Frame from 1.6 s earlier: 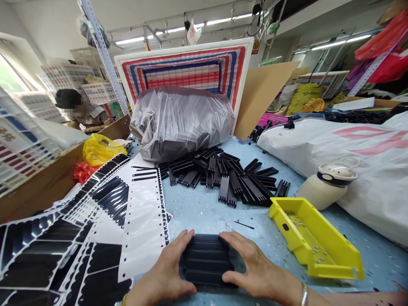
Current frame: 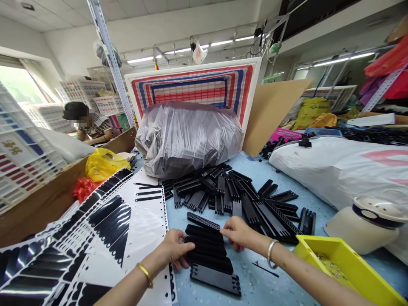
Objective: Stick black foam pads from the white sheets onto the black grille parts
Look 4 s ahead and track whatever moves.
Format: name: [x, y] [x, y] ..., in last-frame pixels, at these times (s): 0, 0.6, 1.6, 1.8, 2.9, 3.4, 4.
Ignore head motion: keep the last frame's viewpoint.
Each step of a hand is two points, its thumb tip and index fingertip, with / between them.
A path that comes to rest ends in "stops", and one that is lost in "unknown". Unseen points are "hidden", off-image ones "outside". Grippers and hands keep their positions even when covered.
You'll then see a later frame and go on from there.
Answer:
black grille part: [215, 280] [215, 280] [215, 280] [215, 280] [213, 280] [210, 268] [211, 281]
black grille part: [207, 247] [207, 239] [207, 244] [207, 244] [207, 244] [207, 244] [210, 256]
black grille part: [205, 233] [204, 229] [206, 229] [204, 227] [208, 239] [208, 239] [208, 248]
black grille part: [203, 221] [202, 221] [203, 219] [202, 217] [204, 232] [204, 232] [207, 240]
left hand: [199, 244]/[189, 242] [189, 234]/[185, 236] [186, 230]/[188, 226] [186, 221]/[188, 212] [188, 294]/[189, 281] [187, 257]/[185, 258] [188, 231]/[194, 229]
right hand: [218, 230]/[222, 236] [217, 223]/[215, 225] [211, 233]/[213, 232] [210, 230]/[212, 228] [239, 296]/[233, 279] [227, 253]/[243, 272] [215, 228]/[210, 238]

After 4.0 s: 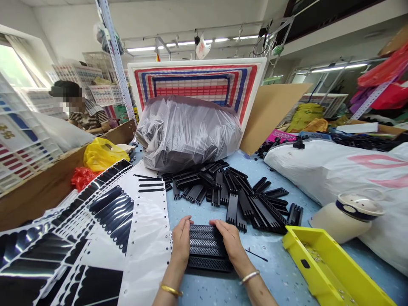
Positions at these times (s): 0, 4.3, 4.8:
black grille part: [208, 252] [212, 291] [212, 291]
black grille part: [207, 243] [212, 279] [212, 279]
black grille part: [206, 235] [212, 268] [212, 268]
black grille part: [205, 229] [209, 258] [209, 258]
nearly empty white backing sheet: [147, 234] hidden [120, 256]

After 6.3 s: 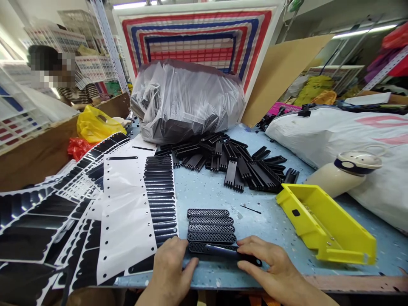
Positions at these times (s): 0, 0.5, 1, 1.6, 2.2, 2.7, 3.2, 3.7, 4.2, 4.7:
black grille part: [213, 248] [212, 259] stops
black foam pad strip: [233, 254] [230, 260] [219, 258] [216, 258] [214, 258] stops
left hand: [190, 254]/[191, 248] [188, 262]/[191, 255] [191, 265]/[196, 251] [192, 264]/[195, 251] [192, 262]/[195, 251] [192, 262]/[195, 251] [196, 246]/[190, 257] [190, 246]/[193, 251] [195, 248]/[192, 262] [192, 244]/[192, 250]
right hand: [240, 256]/[235, 256] [236, 260]/[231, 261] [230, 257]/[220, 255] [228, 259]/[220, 258] [228, 262]/[219, 261] [227, 259]/[221, 264] [227, 257]/[221, 267] [228, 259]/[221, 266] [228, 261]/[221, 266] [225, 262]/[220, 267]

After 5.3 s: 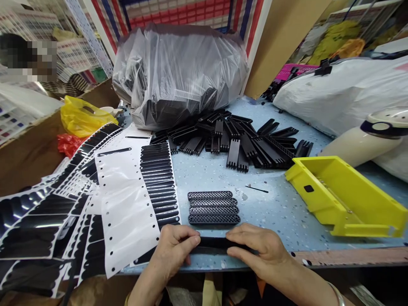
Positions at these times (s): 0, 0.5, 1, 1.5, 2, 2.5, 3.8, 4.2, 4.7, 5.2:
thin black pick tool: [257, 189] [257, 189] [257, 189] [257, 189] [257, 189] [262, 194] [248, 253] [248, 252] [261, 233] [273, 217]
left hand: [200, 237]/[202, 245] [202, 238]/[202, 245] [201, 237]/[200, 248] [199, 237]/[201, 245] [231, 252]/[237, 242] [223, 250]/[228, 238] [227, 247]/[229, 252] [228, 248]/[233, 249] stops
right hand: [228, 245]/[221, 242] [231, 245]/[221, 240] [233, 246]/[223, 240] [259, 250]/[254, 244] [278, 206]/[271, 207] [266, 195]/[263, 203] [259, 264]/[241, 251] [251, 253]/[242, 263] [278, 227]/[265, 228] [250, 240]/[244, 252]

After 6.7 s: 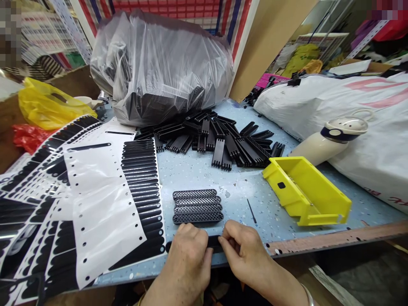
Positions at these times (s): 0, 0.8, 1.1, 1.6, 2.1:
left hand: [203, 245]/[208, 252] [201, 245]/[206, 253] [202, 245]/[206, 250] [213, 261]/[218, 240] [148, 253]/[153, 235]
right hand: [223, 235]/[228, 248] [213, 237]/[219, 246] [217, 230]/[230, 249] [215, 230]/[226, 249] [213, 230]/[226, 248]

